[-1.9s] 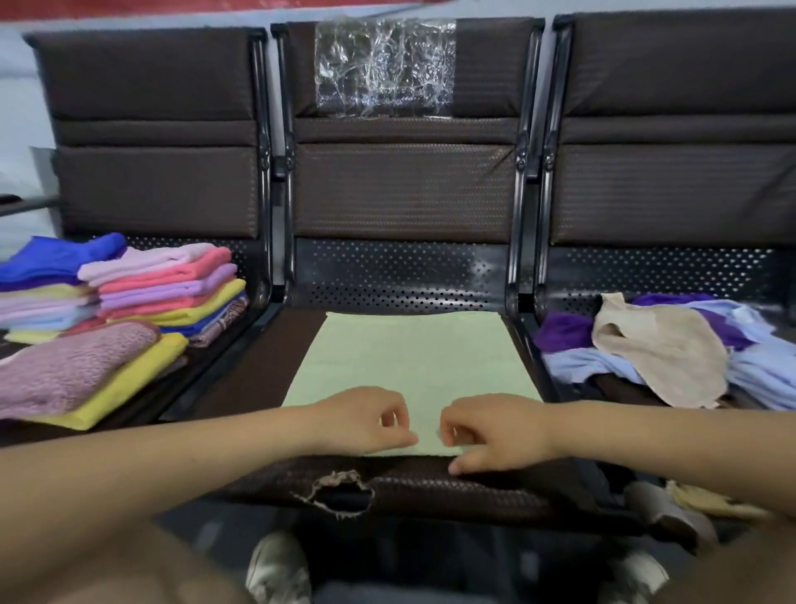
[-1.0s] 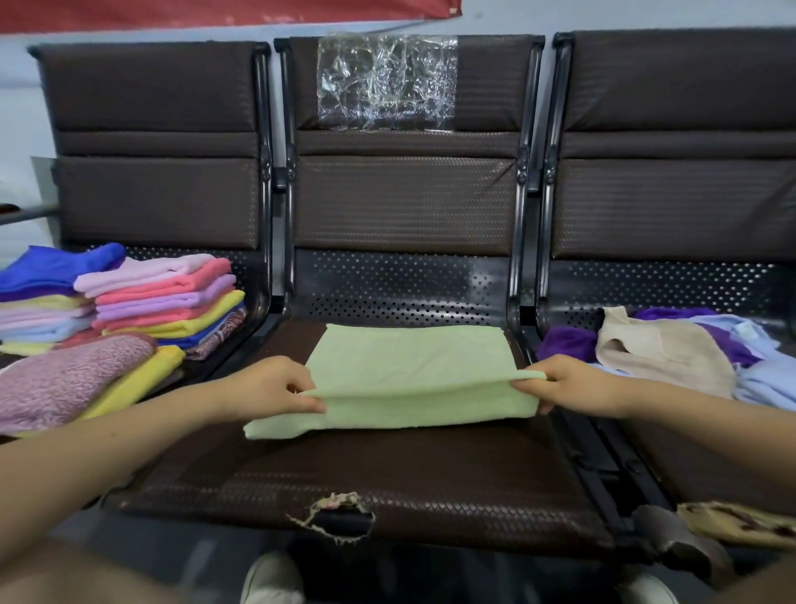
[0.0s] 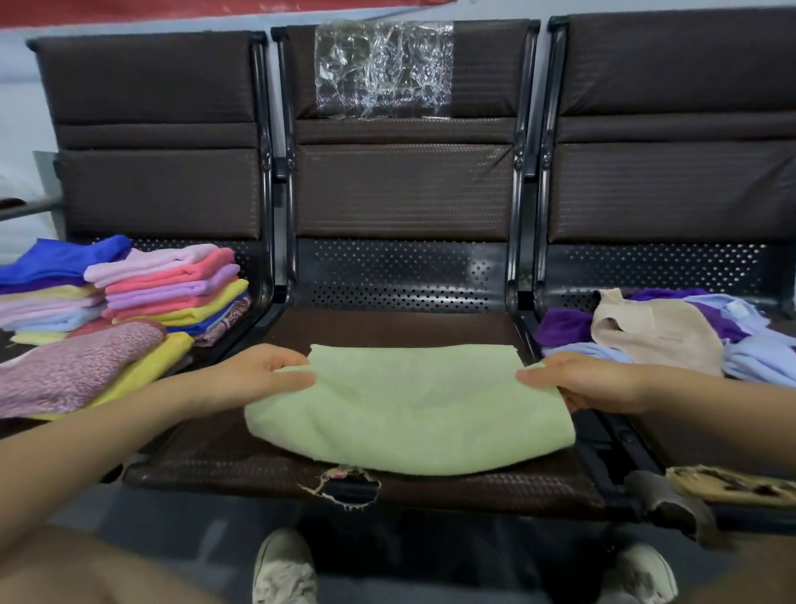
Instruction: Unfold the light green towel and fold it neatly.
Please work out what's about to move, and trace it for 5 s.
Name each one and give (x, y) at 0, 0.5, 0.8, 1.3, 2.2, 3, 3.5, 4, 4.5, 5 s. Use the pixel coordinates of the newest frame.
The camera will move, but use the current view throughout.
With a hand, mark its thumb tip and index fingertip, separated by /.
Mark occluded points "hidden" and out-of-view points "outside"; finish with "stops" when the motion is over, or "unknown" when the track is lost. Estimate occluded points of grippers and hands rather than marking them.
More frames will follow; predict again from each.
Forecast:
light green striped towel: (413, 406) (415, 373) (411, 384) (413, 380) (373, 382) (343, 379) (354, 381) (192, 305) (107, 362) (38, 367)
left hand: (324, 380)/(317, 393) (328, 321)/(324, 331) (329, 348)/(320, 320) (327, 360)/(308, 365) (365, 339)/(355, 349) (306, 352)/(300, 361) (329, 361)/(337, 377) (136, 255)/(136, 266) (50, 338)/(43, 340) (301, 249)/(308, 269)
right hand: (517, 376)/(509, 400) (510, 313)/(522, 330) (512, 350)/(527, 366) (489, 368)/(511, 372) (426, 355)/(432, 360) (393, 369)/(405, 367) (360, 358)/(372, 365) (176, 294)/(196, 299) (111, 339)/(124, 347) (356, 283)/(356, 302)

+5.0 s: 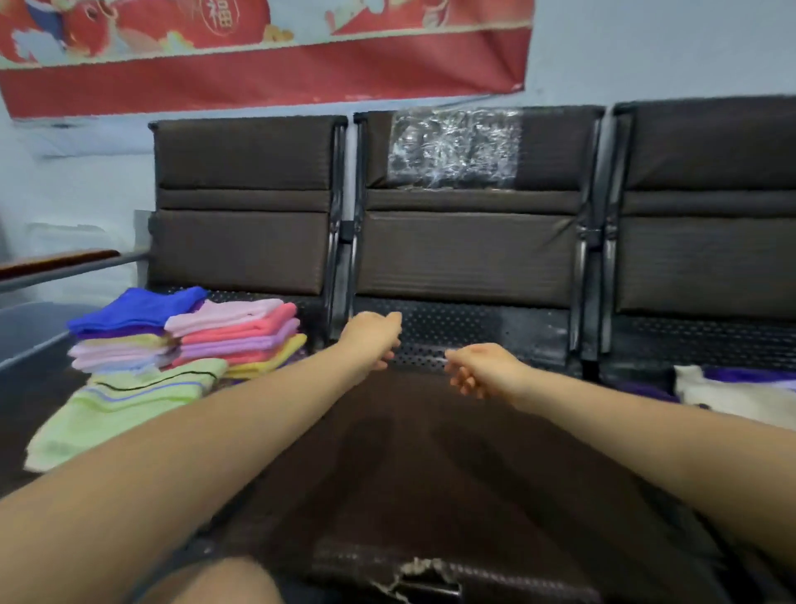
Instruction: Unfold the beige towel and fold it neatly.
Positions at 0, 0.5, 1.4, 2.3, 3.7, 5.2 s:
beige towel: (734, 396) outside (668, 332) (432, 448) (483, 463) (505, 478)
left hand: (397, 315)/(401, 335) (698, 400)/(701, 421) (546, 236)/(574, 262) (341, 408)/(342, 426) (468, 505)/(457, 508) (410, 419)/(409, 441)
right hand: (449, 353)/(449, 373) outside (676, 295)/(677, 324) (519, 431)/(539, 447) (516, 525)/(503, 512) (578, 441)/(569, 454)

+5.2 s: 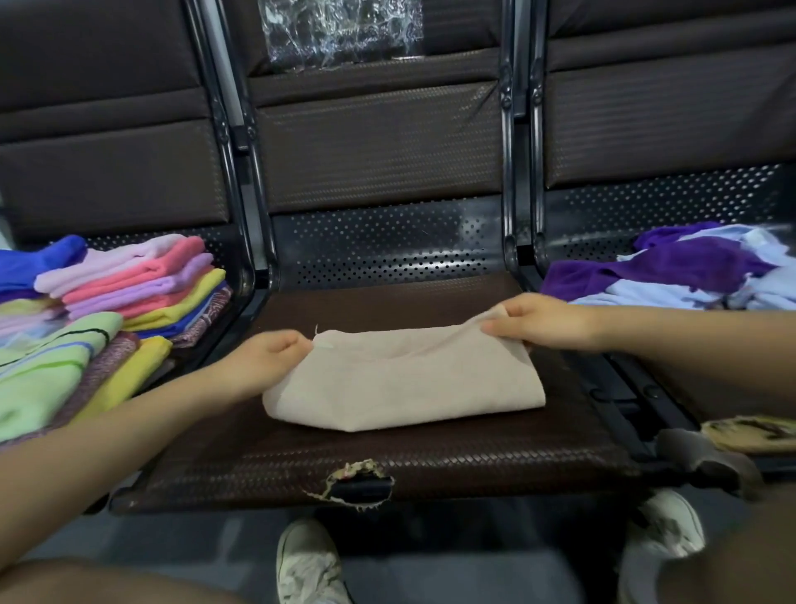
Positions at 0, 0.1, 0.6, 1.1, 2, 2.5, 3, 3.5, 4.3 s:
beige towel: (408, 376) (406, 360) (412, 352) (413, 352) (417, 353) (371, 371) (386, 361) (367, 333) outside
left hand: (313, 339)/(317, 361) (313, 310)/(317, 331) (328, 329)/(330, 332) (320, 341)/(295, 324) (326, 363)/(327, 350) (303, 341)/(318, 357) (359, 367)/(355, 372) (331, 332)/(327, 364) outside
right hand: (481, 325)/(476, 338) (485, 296)/(473, 310) (486, 322)/(493, 331) (488, 317)/(501, 299) (489, 290)/(493, 286) (348, 318)/(347, 327) (413, 345)/(425, 354) (381, 320)/(372, 317) (19, 304)/(46, 295)

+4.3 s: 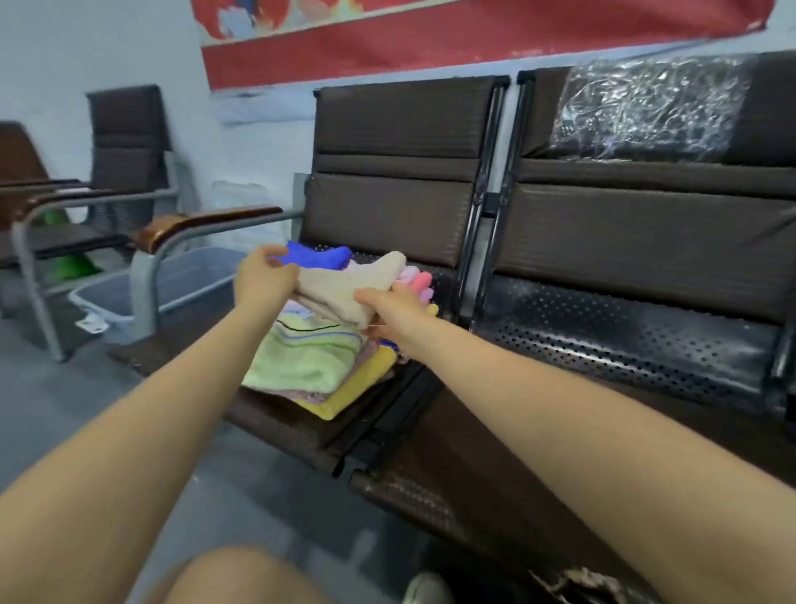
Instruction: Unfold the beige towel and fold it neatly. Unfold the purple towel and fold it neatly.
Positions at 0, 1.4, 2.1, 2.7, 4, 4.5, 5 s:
beige towel: (342, 289) hidden hidden hidden (332, 329) stops
purple towel: hidden outside outside outside outside (758, 382) (672, 529)
left hand: (291, 275)/(288, 258) outside outside outside (647, 356)/(628, 370) (610, 192)/(640, 216) (566, 361)/(558, 363)
right hand: (354, 299)/(360, 296) outside outside outside outside outside outside

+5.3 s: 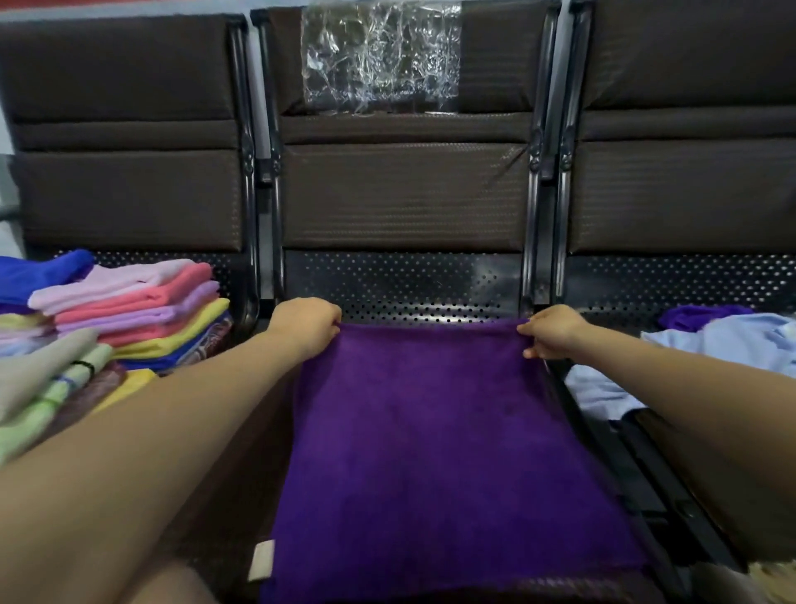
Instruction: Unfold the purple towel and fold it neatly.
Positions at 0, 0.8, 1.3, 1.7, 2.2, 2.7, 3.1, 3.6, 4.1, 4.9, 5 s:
purple towel: (435, 455) (441, 464) (425, 440) (431, 431) (435, 424) (429, 415) (417, 428) (419, 433) (415, 436) (343, 440) (343, 440)
left hand: (337, 319)/(335, 321) (430, 395)/(431, 411) (435, 541)/(419, 508) (409, 470)/(431, 438) (405, 416)/(412, 428) (308, 380)/(313, 395) (280, 394)/(295, 409) (298, 380)/(296, 394) (299, 404)/(279, 405) (251, 407)/(255, 430) (273, 407)/(270, 429)
right hand: (521, 331)/(522, 330) (462, 443)/(472, 451) (439, 504)/(445, 493) (439, 465)/(458, 486) (439, 481)/(464, 467) (530, 389)/(539, 405) (531, 411)/(526, 424) (516, 375)/(521, 385) (510, 418)/(520, 417) (365, 367)/(364, 386) (408, 386)/(413, 403)

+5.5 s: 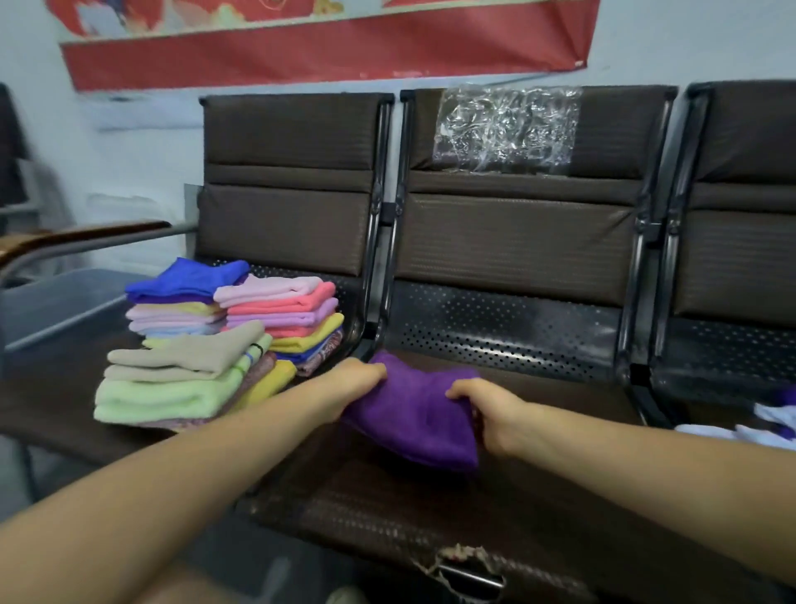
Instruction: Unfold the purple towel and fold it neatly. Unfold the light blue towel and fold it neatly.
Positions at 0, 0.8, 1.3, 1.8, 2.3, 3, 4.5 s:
purple towel: (417, 411) (213, 349) (264, 339) stops
light blue towel: (740, 435) (740, 435) (740, 435) outside outside (745, 270) (569, 441)
left hand: (385, 370)/(382, 376) (233, 324)/(232, 330) (537, 367)/(538, 379) (741, 428)/(727, 440) (772, 447)/(760, 465) (647, 173)/(681, 193) (530, 414)/(531, 421)
right hand: (439, 402)/(441, 401) (347, 362)/(349, 381) (657, 412)/(658, 426) outside outside (772, 117)/(741, 113) (569, 412)/(586, 431)

